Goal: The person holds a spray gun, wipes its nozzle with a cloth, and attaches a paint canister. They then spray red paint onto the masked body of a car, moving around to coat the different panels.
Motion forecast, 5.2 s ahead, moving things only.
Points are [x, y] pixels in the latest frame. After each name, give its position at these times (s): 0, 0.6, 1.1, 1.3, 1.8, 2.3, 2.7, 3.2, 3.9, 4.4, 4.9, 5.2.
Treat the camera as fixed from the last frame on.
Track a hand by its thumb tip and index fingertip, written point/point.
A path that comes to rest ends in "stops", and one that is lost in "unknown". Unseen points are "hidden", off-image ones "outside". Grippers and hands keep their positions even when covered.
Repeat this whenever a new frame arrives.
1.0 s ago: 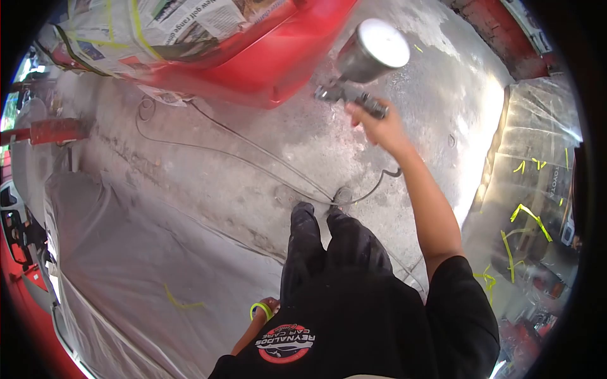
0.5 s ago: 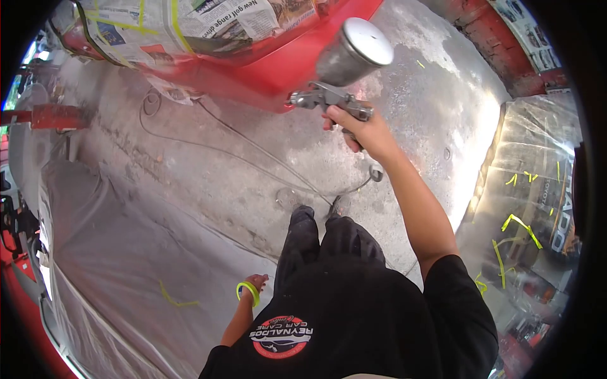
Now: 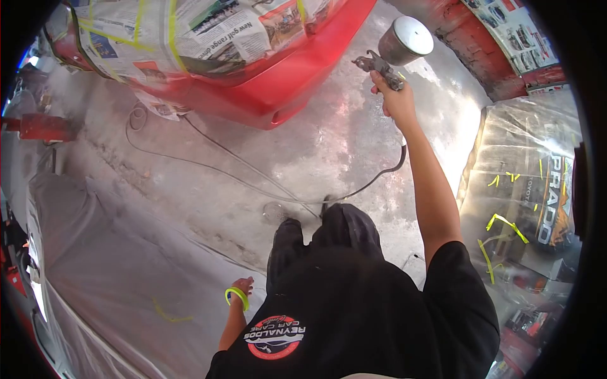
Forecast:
metal spray gun with paint cup: [392, 59] [401, 34] [405, 53] [411, 62] [395, 77] [370, 104] [391, 81] [395, 102] [413, 65] [404, 34] [420, 13] [396, 15]
left hand: [251, 277]/[252, 281] [313, 269]/[310, 272] [317, 247]/[315, 255] [320, 255]/[316, 263] [320, 256]/[312, 264] [319, 254]/[313, 261] [335, 245]/[324, 249] [343, 220]/[333, 220] [329, 219]/[321, 223] [304, 231]/[297, 238] [350, 238]/[345, 241] [352, 210]/[348, 217]
right hand: [371, 73]/[375, 86] [387, 42]/[389, 55] [399, 64]/[400, 75] [401, 72]/[400, 80] [388, 86]/[387, 89] [374, 113]/[371, 114] [387, 83]/[384, 88] [391, 107]/[386, 110] [409, 72]/[405, 77] [406, 46]/[404, 57] [413, 20]/[415, 29] [399, 26]/[399, 34]

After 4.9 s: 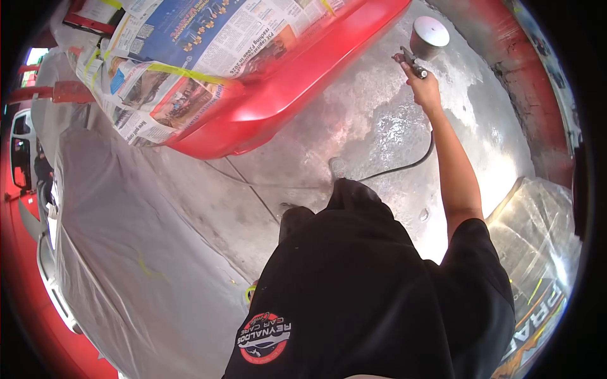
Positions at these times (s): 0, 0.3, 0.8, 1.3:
metal spray gun with paint cup: [420, 51] [353, 63] [326, 85] [312, 122]
left hand: [270, 274]/[266, 274] [265, 259]/[261, 262] [274, 273]/[272, 275] [236, 281]/[232, 282]
right hand: [399, 65]/[406, 76] [344, 85]/[349, 95] [314, 110]/[314, 123] [295, 141]/[292, 147]

